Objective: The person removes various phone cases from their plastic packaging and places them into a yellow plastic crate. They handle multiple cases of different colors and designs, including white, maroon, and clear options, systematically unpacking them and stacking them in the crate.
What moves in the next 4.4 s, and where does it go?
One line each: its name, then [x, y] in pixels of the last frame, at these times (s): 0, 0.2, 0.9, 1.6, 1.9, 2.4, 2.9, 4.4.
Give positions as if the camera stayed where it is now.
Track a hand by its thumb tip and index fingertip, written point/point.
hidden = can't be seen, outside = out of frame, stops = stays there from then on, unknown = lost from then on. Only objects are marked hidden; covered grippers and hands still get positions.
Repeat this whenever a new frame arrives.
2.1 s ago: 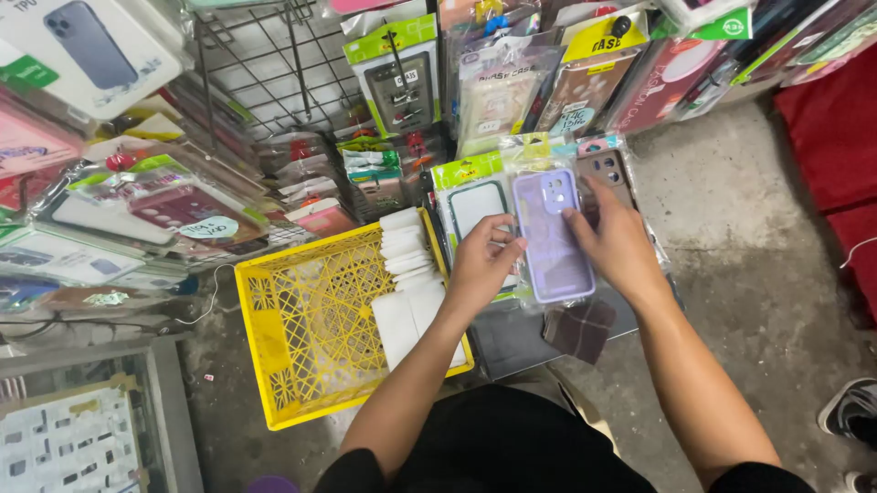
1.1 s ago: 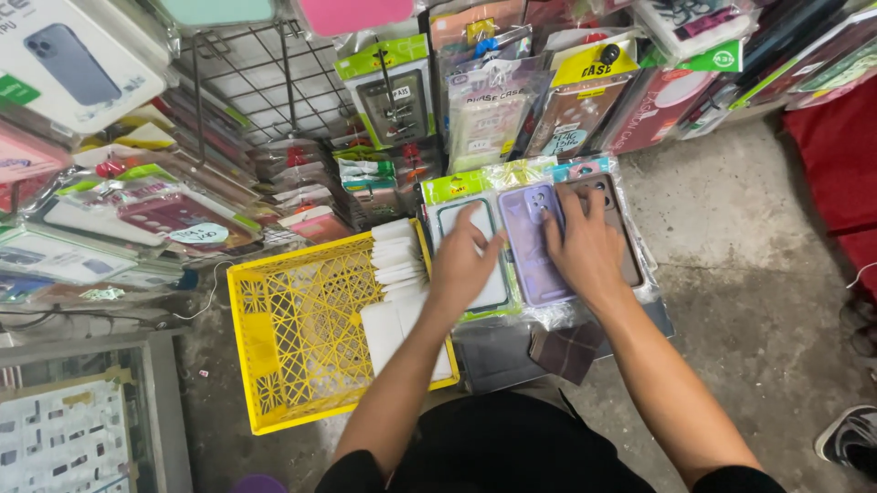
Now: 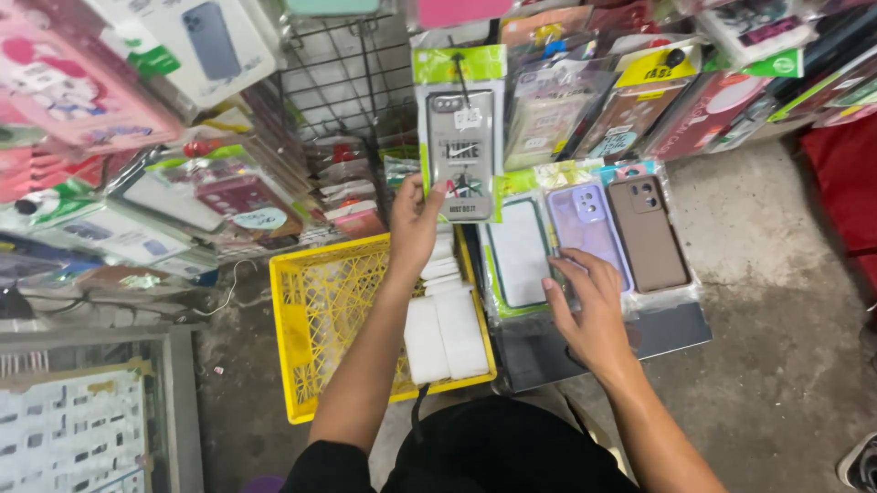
green-edged plastic case package: [460, 134] [456, 170] [499, 290] [484, 281] [485, 280] [503, 274] [508, 281] [516, 301]
gray-rimmed clear phone case: [460, 155] [457, 187] [482, 295] [472, 295] [489, 283] [500, 280] [494, 289] [478, 311]
white foam insert: hidden hidden [482, 295] [473, 295] [489, 283] [499, 280] [494, 289] [478, 311]
left hand: [441, 187]/[440, 182] [431, 218]/[432, 211] [455, 368]/[439, 334] [405, 321]/[405, 313] [395, 328]/[395, 318] [403, 321]/[406, 304] [424, 325]/[430, 314] [415, 326]/[422, 319]
right hand: [547, 284]/[553, 260] [525, 291]/[532, 266] [491, 309]/[480, 291] [486, 293]/[489, 272] [505, 280]/[497, 264] [508, 288]/[498, 265] [504, 298]/[491, 273] [537, 311]/[513, 284]

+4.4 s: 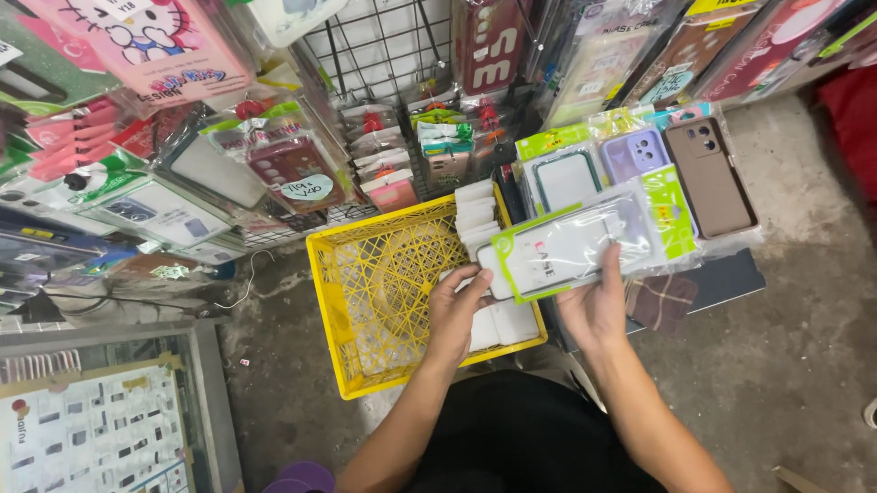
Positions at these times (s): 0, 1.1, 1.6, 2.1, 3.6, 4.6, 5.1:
green-edged plastic case package: [592, 240] [664, 205] [673, 201] [693, 187] [692, 194] [661, 230] [649, 244]
gray-rimmed clear phone case: [551, 255] [639, 221] [667, 214] [677, 203] [687, 212] [650, 241] [640, 256]
white foam insert: [551, 255] [636, 221] [662, 215] [672, 204] [677, 212] [626, 240] [641, 254]
left hand: [487, 275]/[490, 269] [603, 265]/[572, 239] [643, 273]/[615, 231] [640, 256]/[619, 220] [676, 247]/[665, 244] [603, 243]/[621, 238] [623, 257]/[629, 247]
right hand: [617, 247]/[583, 225] [683, 216]/[630, 205] [701, 203]/[651, 197] [714, 196]/[666, 189] [688, 206]/[661, 197] [671, 223]/[641, 208] [662, 240]/[638, 220]

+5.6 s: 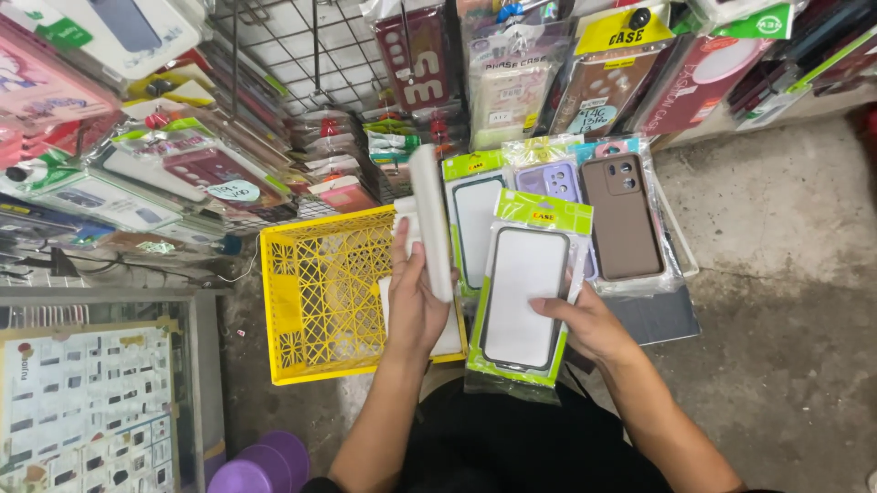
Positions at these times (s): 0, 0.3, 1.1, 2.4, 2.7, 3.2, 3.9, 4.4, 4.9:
green-edged plastic case package: [529, 290] [533, 296] [611, 206] [624, 174] [626, 173] [617, 200] stops
gray-rimmed clear phone case: [525, 297] [530, 304] [604, 227] [615, 180] [619, 180] [608, 205] stops
white foam insert: [432, 225] [492, 247] [603, 273] [610, 252] [606, 250] [377, 278] [364, 316] [368, 316] [353, 317]
left hand: [414, 246]/[410, 220] [469, 264]/[480, 248] [558, 284]/[560, 269] [572, 269]/[574, 269] [569, 268]/[572, 268] [372, 305]/[376, 298] [379, 332]/[376, 319] [392, 335]/[374, 297] [389, 331]/[363, 283]
right hand: [537, 306]/[531, 264] [553, 274]/[539, 253] [614, 200]/[635, 178] [610, 215]/[613, 166] [610, 210]/[624, 160] [458, 319]/[456, 286] [396, 361]/[392, 334] [400, 360]/[397, 324] [386, 356]/[382, 321]

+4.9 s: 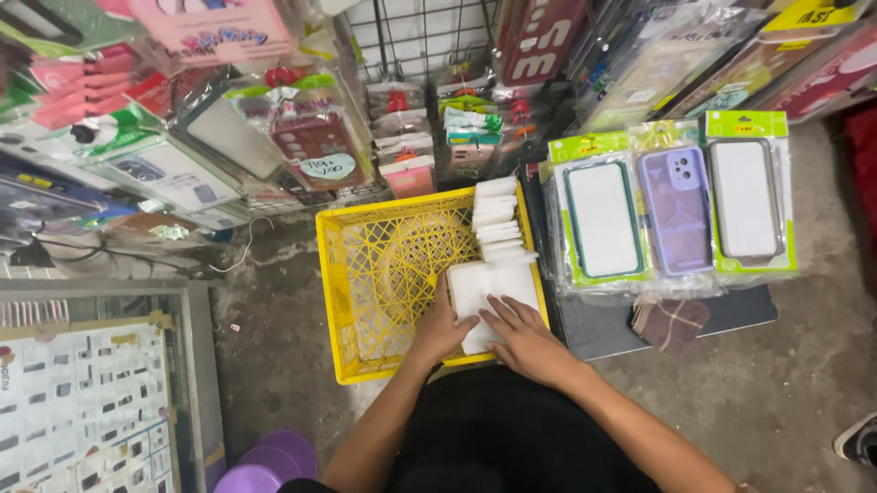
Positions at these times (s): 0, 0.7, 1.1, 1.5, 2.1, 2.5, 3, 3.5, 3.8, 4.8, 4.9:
maroon phone case: [540, 38] [540, 38] [549, 16] [549, 16] [556, 129] [603, 250] [582, 292] [570, 295] [568, 294] [661, 245] [673, 244]
clear plastic sleeve with white header: [540, 38] [540, 38] [549, 3] [549, 4] [561, 114] [622, 248] [598, 292] [586, 299] [582, 297] [683, 248] [691, 246]
white foam insert: hidden hidden hidden hidden hidden [601, 248] [582, 289] [570, 293] [565, 292] [656, 244] [668, 243]
left hand: [478, 321]/[438, 270] [535, 110]/[500, 75] [539, 77]/[508, 52] [539, 71]/[515, 53] [526, 167]/[527, 149] [561, 305]/[567, 273] [509, 318]/[499, 314] [478, 318]/[506, 301] [513, 303]/[510, 280] [575, 268]/[585, 252] [564, 268]/[577, 252]
right hand: [488, 347]/[482, 310] [567, 293]/[562, 260] [583, 277]/[578, 245] [588, 277]/[581, 247] [592, 263]/[596, 230] [596, 275]/[579, 251] [593, 301]/[577, 272] [564, 308]/[561, 287] [552, 303]/[551, 289] [621, 267]/[624, 252] [636, 265]/[633, 248]

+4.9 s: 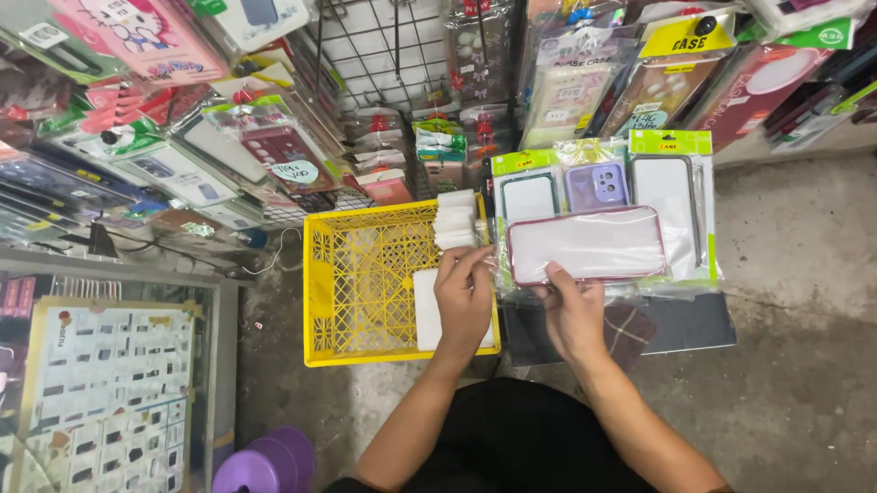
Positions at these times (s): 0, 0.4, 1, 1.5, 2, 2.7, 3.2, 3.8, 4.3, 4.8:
maroon phone case: [586, 246] [600, 247] [580, 241] [498, 249] [565, 226] [570, 250] [567, 260] [566, 263] [536, 282] [547, 274]
clear plastic sleeve with white header: [595, 246] [611, 246] [601, 236] [661, 219] [631, 215] [576, 278] [578, 282] [554, 323] [546, 294] [558, 284]
white foam insert: [586, 246] [599, 247] [579, 242] [497, 249] [564, 227] [569, 250] [566, 260] [562, 255] [491, 246] [491, 342]
left hand: [481, 263]/[491, 249] [500, 268]/[515, 260] [513, 265]/[516, 263] [440, 267]/[448, 261] [505, 271]/[497, 251] [527, 296]/[518, 270] [527, 303]/[524, 269] [533, 309]/[548, 277] [461, 258]/[425, 239] [501, 266]/[501, 242]
right hand: [555, 266]/[558, 251] [626, 252]/[592, 235] [605, 246]/[585, 228] [674, 221]/[655, 209] [658, 233]/[605, 204] [606, 238]/[578, 228] [587, 247]/[567, 241] [583, 272]/[570, 234] [559, 312]/[546, 247] [565, 304]/[558, 240]

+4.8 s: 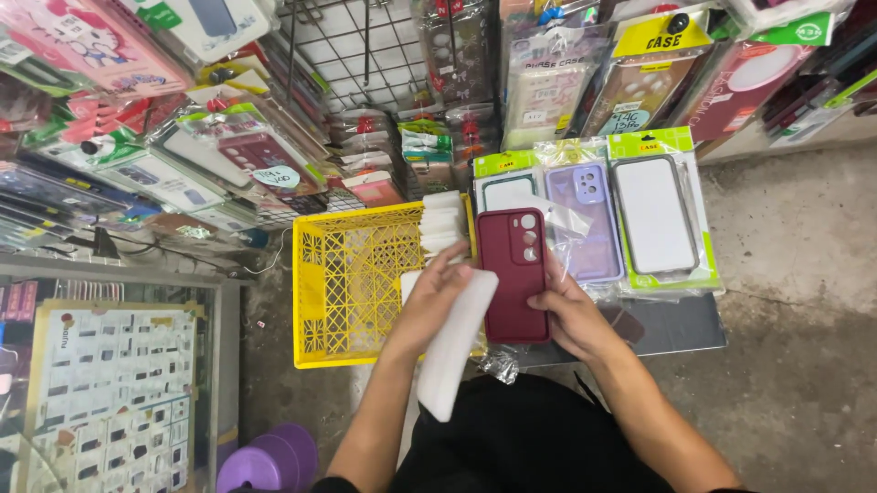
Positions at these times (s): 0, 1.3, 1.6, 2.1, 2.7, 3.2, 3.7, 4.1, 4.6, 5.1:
maroon phone case: [514, 275] [525, 307] [526, 280] [513, 224] [511, 227] [510, 225] stops
clear plastic sleeve with white header: [525, 285] [529, 286] [529, 280] [512, 215] [510, 219] [507, 217] stops
white foam insert: [456, 344] [463, 373] [463, 371] [463, 337] [458, 342] [448, 333] [377, 278] [379, 246] [406, 219] [410, 213]
left hand: [465, 268]/[469, 243] [497, 313]/[495, 290] [498, 308]/[500, 290] [486, 276]/[490, 259] [483, 286]/[473, 256] [466, 280]/[470, 254] [363, 233]/[360, 219] [366, 253]/[366, 241] [395, 220]/[393, 213] [404, 220]/[389, 216]
right hand: [532, 305]/[527, 240] [538, 267]/[532, 245] [534, 237]/[530, 218] [512, 183]/[518, 134] [512, 193]/[506, 163] [503, 192]/[505, 156] [389, 269]/[396, 224] [397, 251]/[405, 218] [404, 301]/[414, 282] [445, 340]/[452, 322]

